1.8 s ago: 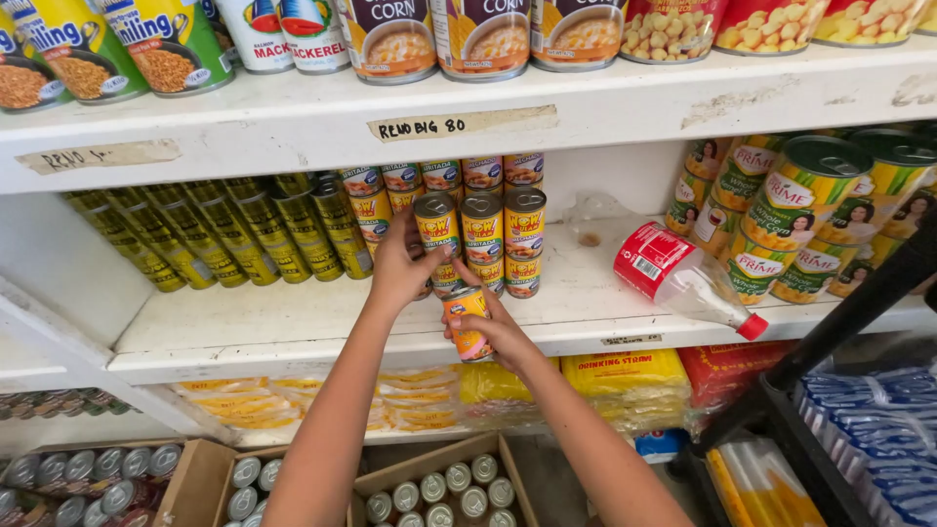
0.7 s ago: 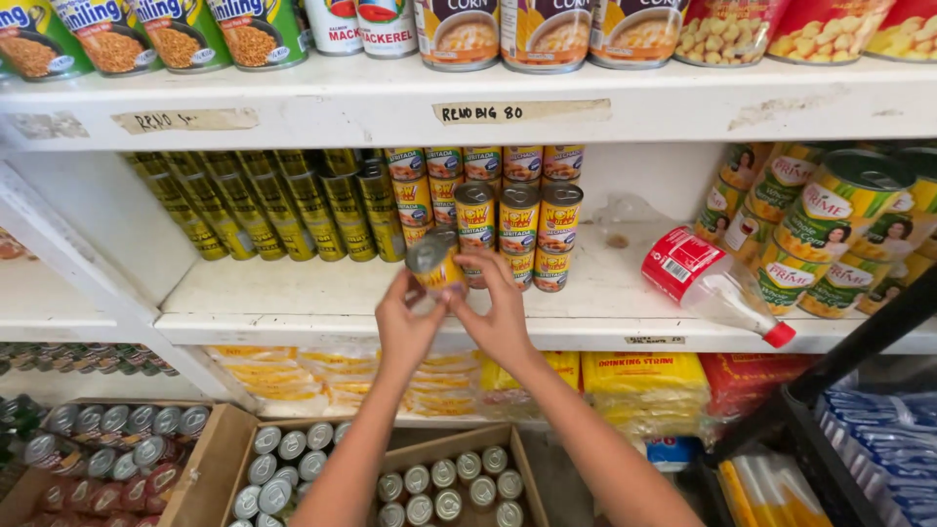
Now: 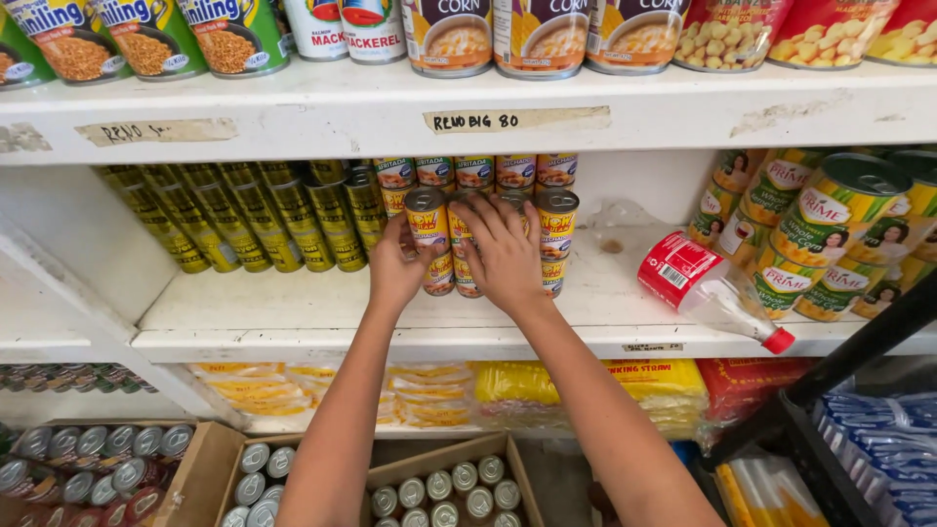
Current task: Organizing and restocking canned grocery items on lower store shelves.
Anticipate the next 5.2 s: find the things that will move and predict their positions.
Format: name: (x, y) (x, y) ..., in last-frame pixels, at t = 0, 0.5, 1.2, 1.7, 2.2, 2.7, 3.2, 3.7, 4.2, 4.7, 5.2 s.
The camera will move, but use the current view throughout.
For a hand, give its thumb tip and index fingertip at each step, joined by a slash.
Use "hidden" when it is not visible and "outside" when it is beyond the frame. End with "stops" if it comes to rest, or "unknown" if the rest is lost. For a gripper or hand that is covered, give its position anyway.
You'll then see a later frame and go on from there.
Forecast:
small yellow-orange afritada can: hidden hidden outside outside (461, 517) (464, 499) (449, 415) (427, 291) (418, 241) (422, 231) (422, 233)
left hand: (441, 244)/(414, 214) (438, 281)/(406, 253) (442, 490)/(442, 476) outside outside (461, 491)/(458, 477) (429, 393)/(443, 383) (444, 310)/(423, 284) (431, 258)/(400, 248) (425, 259)/(408, 240) (425, 265)/(410, 247)
right hand: (466, 241)/(458, 203) (466, 257)/(469, 214) outside outside (515, 461)/(503, 451) (496, 484)/(480, 447) (468, 449)/(446, 433) (442, 323)/(452, 277) (434, 271)/(447, 253) (436, 280)/(438, 252) (437, 284)/(438, 253)

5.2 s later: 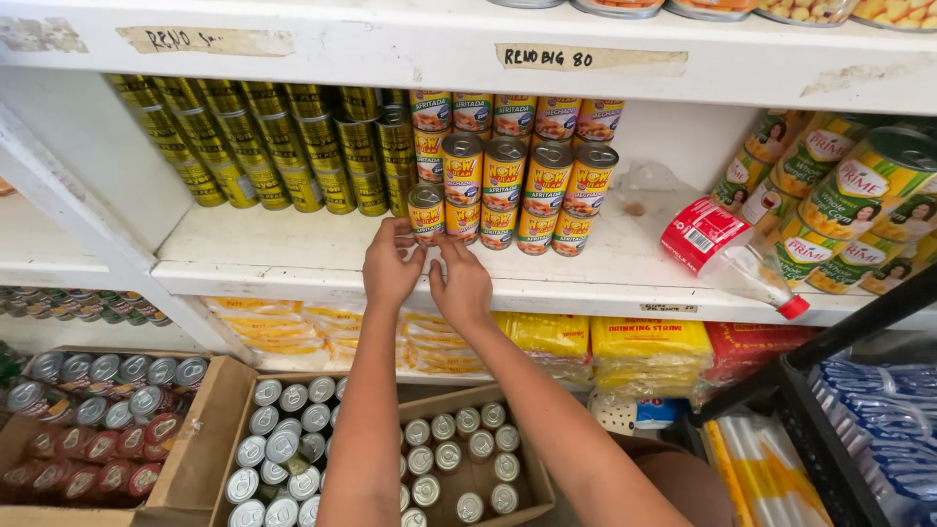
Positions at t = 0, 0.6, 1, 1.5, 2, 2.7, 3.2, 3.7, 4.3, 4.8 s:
small yellow-orange afritada can: (426, 211) hidden hidden hidden hidden hidden (433, 243) stops
small yellow-orange afritada can: (468, 506) (468, 506) (462, 522) outside outside (455, 501) (407, 417) (391, 394) (389, 398) (412, 385)
left hand: (423, 243)/(408, 222) (423, 409)/(416, 392) outside/(459, 516) outside/(463, 522) outside/(461, 511) (457, 515)/(447, 486) (399, 432)/(401, 387) (380, 388)/(397, 363) (377, 389)/(376, 358) (407, 388)/(387, 360)
right hand: (435, 264)/(438, 231) (445, 410)/(439, 406) outside/(464, 510) outside/(465, 519) outside/(472, 517) (468, 473)/(467, 477) (427, 449)/(430, 402) (418, 448)/(436, 387) (419, 437)/(425, 395) (438, 423)/(444, 381)

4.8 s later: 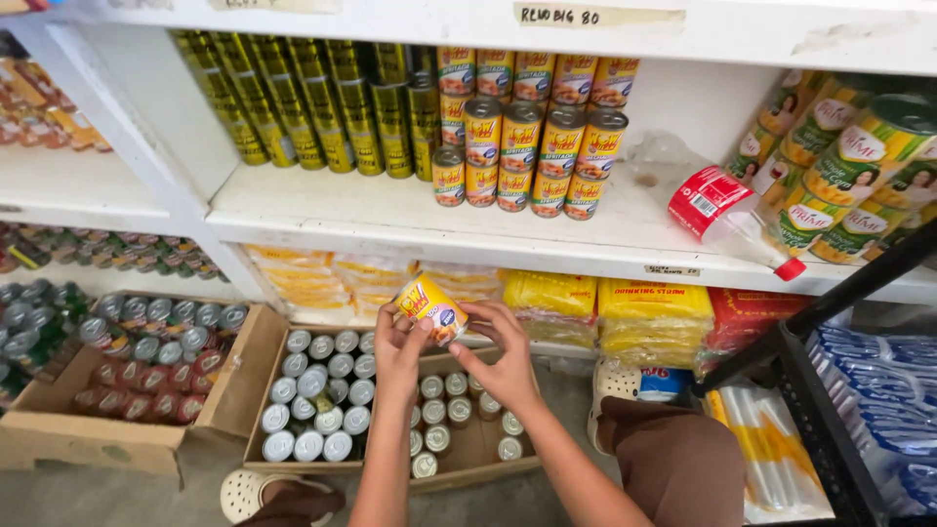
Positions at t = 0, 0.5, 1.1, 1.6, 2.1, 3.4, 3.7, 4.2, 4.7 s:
small yellow-orange afritada can: (432, 309) (452, 181) (457, 137) stops
left hand: (426, 319)/(409, 297) (457, 212)/(425, 184) (457, 172)/(430, 137) (461, 173)/(437, 134) (459, 173)/(435, 135) (454, 197)/(436, 173) (456, 196)/(438, 173) (457, 265)/(430, 224) (445, 415)/(434, 382)
right hand: (454, 344)/(460, 306) (465, 226)/(475, 199) (463, 222)/(473, 172) (462, 225)/(471, 174) (457, 229)/(470, 173) (453, 227)/(470, 173) (455, 225)/(472, 172) (458, 236)/(467, 197) (480, 400)/(478, 371)

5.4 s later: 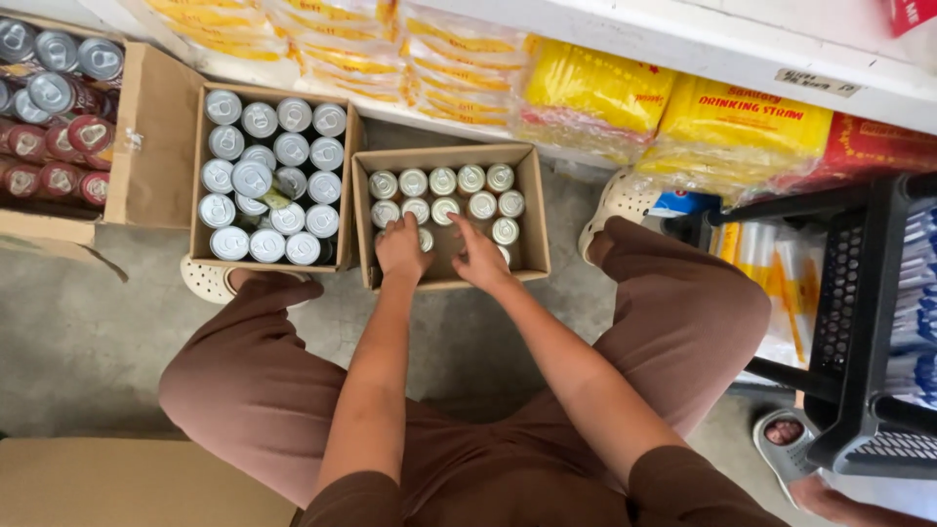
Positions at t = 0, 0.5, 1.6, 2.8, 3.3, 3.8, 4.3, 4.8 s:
small yellow-orange afritada can: (422, 239) (417, 210) hidden outside outside stops
left hand: (431, 256)/(411, 225) (400, 180)/(409, 182) outside outside outside outside outside (435, 212)/(435, 192)
right hand: (453, 260)/(448, 214) (440, 228)/(428, 205) outside outside outside outside outside (491, 190)/(499, 191)

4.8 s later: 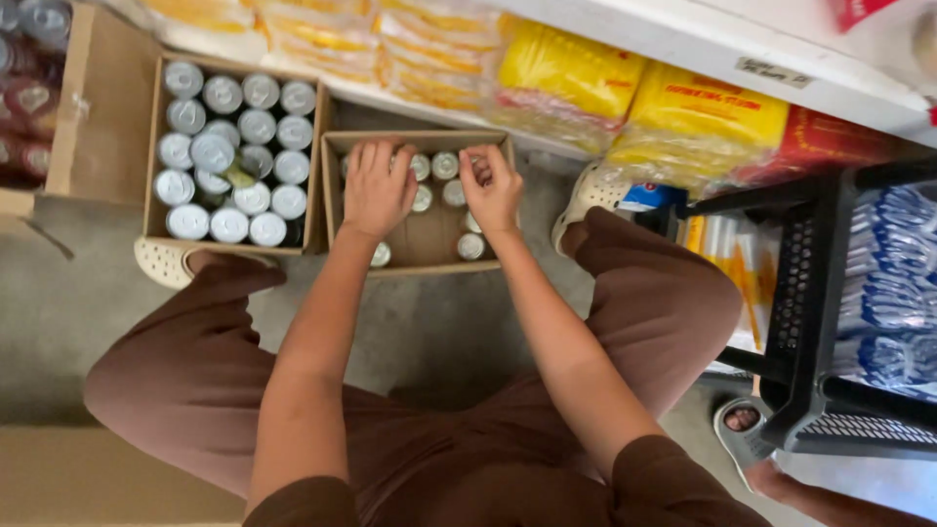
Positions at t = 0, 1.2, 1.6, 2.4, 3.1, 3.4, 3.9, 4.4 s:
small yellow-orange afritada can: (379, 255) (370, 180) (379, 149) hidden hidden hidden hidden outside
left hand: (411, 172)/(411, 151) (367, 164)/(356, 162) (362, 106)/(373, 126) outside outside outside outside outside
right hand: (466, 151)/(473, 153) (399, 202)/(392, 168) (408, 174)/(400, 142) outside outside outside outside outside

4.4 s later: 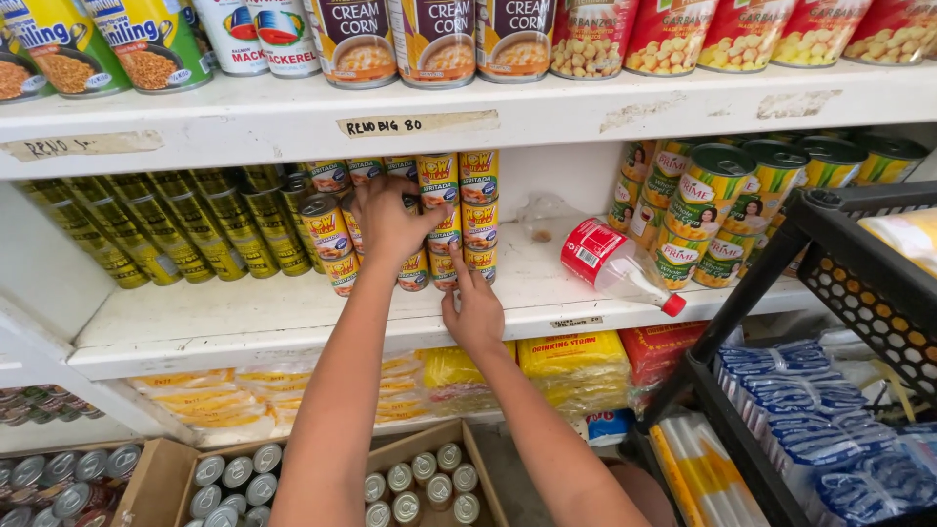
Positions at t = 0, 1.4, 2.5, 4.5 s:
small yellow-orange afritada can: (438, 487) (438, 487) (370, 436) (401, 165)
left hand: (447, 213)/(416, 196) (393, 475)/(382, 460) (344, 439)/(334, 422) (421, 170)/(389, 145)
right hand: (449, 294)/(455, 244) (421, 474)/(410, 455) (372, 462)/(370, 422) (796, 505)/(813, 497)

